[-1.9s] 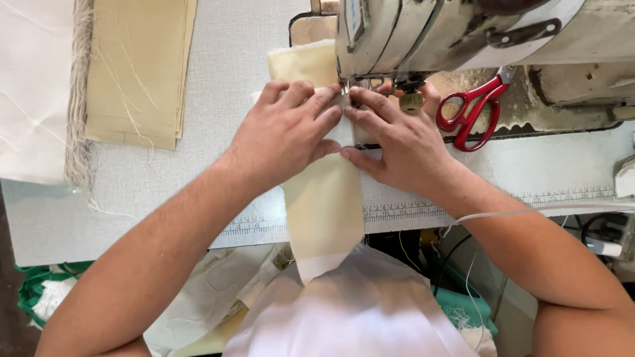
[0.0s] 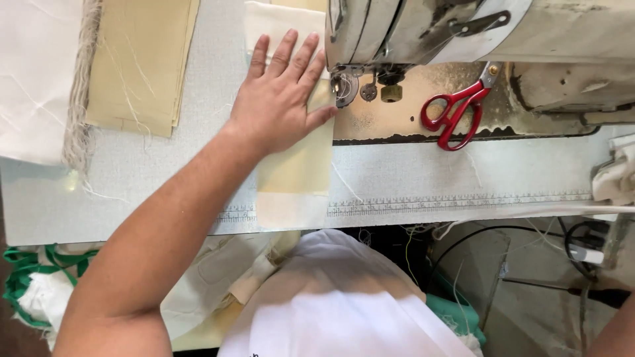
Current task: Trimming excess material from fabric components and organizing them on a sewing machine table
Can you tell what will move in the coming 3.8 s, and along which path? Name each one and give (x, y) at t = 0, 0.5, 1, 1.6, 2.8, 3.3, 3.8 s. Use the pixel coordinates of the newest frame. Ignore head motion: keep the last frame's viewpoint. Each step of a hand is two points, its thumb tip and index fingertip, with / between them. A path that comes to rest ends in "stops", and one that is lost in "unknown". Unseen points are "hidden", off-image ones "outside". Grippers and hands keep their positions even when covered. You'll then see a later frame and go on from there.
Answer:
beige fabric strip with white panels: (296, 111) (298, 107) (283, 117) (281, 140) (246, 134) (240, 147) (230, 175)
red-handled scissors: (470, 97) (470, 97) (470, 97) (476, 107) (329, 185) (331, 218) (446, 173)
left hand: (343, 106)/(329, 47) (344, 106)/(332, 44) (323, 110)/(292, 49) (223, 147)/(221, 115) (196, 145)/(192, 142) (269, 153)/(247, 122) (229, 202)/(233, 170)

